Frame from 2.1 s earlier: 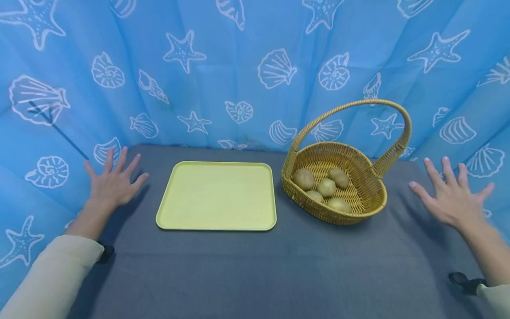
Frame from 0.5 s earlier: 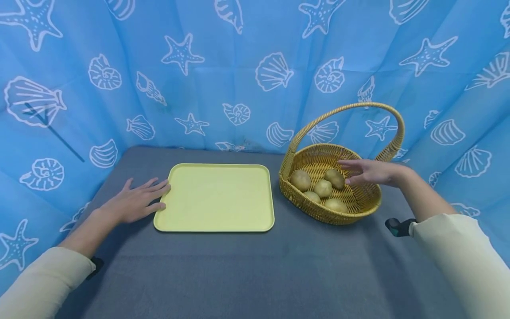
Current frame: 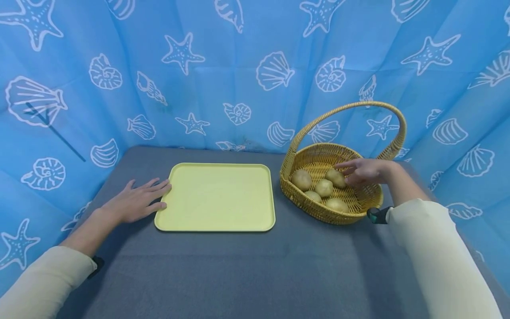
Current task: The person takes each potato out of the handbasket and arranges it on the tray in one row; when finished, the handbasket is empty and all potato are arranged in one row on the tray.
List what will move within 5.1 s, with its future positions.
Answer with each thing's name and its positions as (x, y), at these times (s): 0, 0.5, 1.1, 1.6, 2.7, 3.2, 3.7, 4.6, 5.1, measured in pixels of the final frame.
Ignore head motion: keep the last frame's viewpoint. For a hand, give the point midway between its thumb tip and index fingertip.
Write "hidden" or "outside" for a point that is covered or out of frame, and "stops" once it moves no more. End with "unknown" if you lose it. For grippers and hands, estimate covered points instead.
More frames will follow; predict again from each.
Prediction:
oblong brown potato: (336, 179) (336, 179) (334, 177) (331, 183) (212, 212) (182, 219) (173, 219) stops
right hand: (345, 176) (339, 177) (338, 173) (333, 179) (215, 209) (184, 217) (179, 215) (300, 203) (338, 195)

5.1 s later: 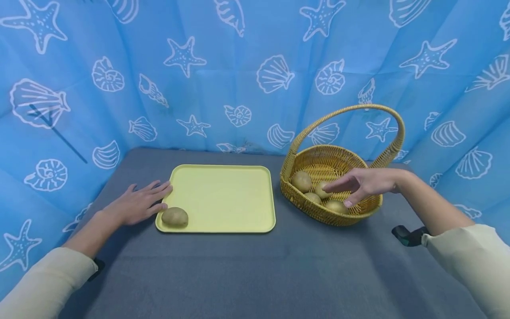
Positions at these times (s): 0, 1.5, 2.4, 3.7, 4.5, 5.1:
oval yellowish potato: (335, 207) (337, 200) (257, 209) (202, 219) (202, 215) (203, 213)
right hand: (338, 197) (336, 196) (259, 204) (207, 214) (208, 211) (222, 207)

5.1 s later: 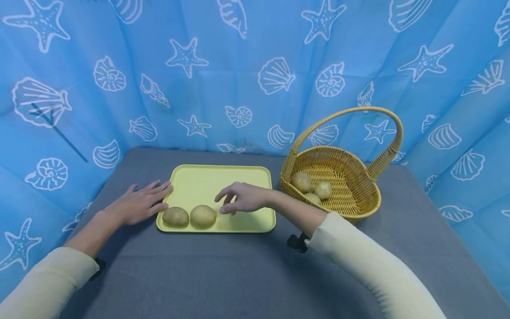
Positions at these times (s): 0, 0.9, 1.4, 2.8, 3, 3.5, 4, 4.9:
small lumpy potato: (323, 191) (323, 191) (323, 191) (319, 189) (321, 187) (301, 194) (245, 212) (222, 220)
right hand: (223, 207) (327, 180) (333, 177) (323, 185) (326, 182) (303, 192) (250, 210) (229, 214)

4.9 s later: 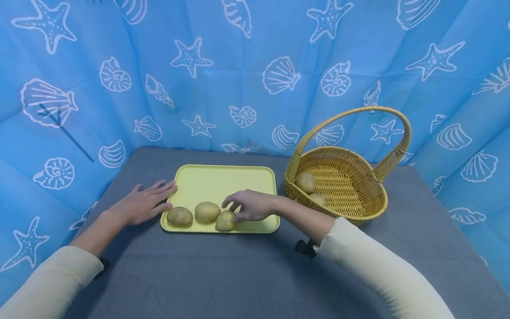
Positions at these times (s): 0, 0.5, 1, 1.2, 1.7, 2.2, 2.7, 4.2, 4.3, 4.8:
small round potato: (317, 199) (317, 199) (317, 199) (317, 199) (317, 199) (317, 199) (323, 198) (249, 219) stops
right hand: (233, 215) (277, 207) (321, 194) (324, 193) (323, 199) (319, 200) (324, 196) (251, 217) (249, 219) (259, 211)

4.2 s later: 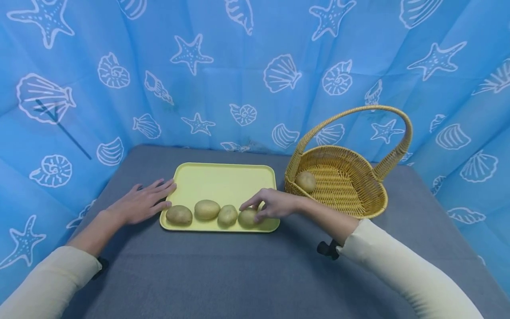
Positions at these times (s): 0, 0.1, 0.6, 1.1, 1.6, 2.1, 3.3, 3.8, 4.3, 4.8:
large round potato: (305, 182) (305, 182) (305, 182) (305, 182) (305, 182) (305, 182) (303, 179) (316, 181) (301, 201) (271, 215)
right hand: (251, 216) (250, 218) (259, 210) (308, 192) (323, 166) (319, 169) (309, 174) (319, 176) (303, 194) (274, 210)

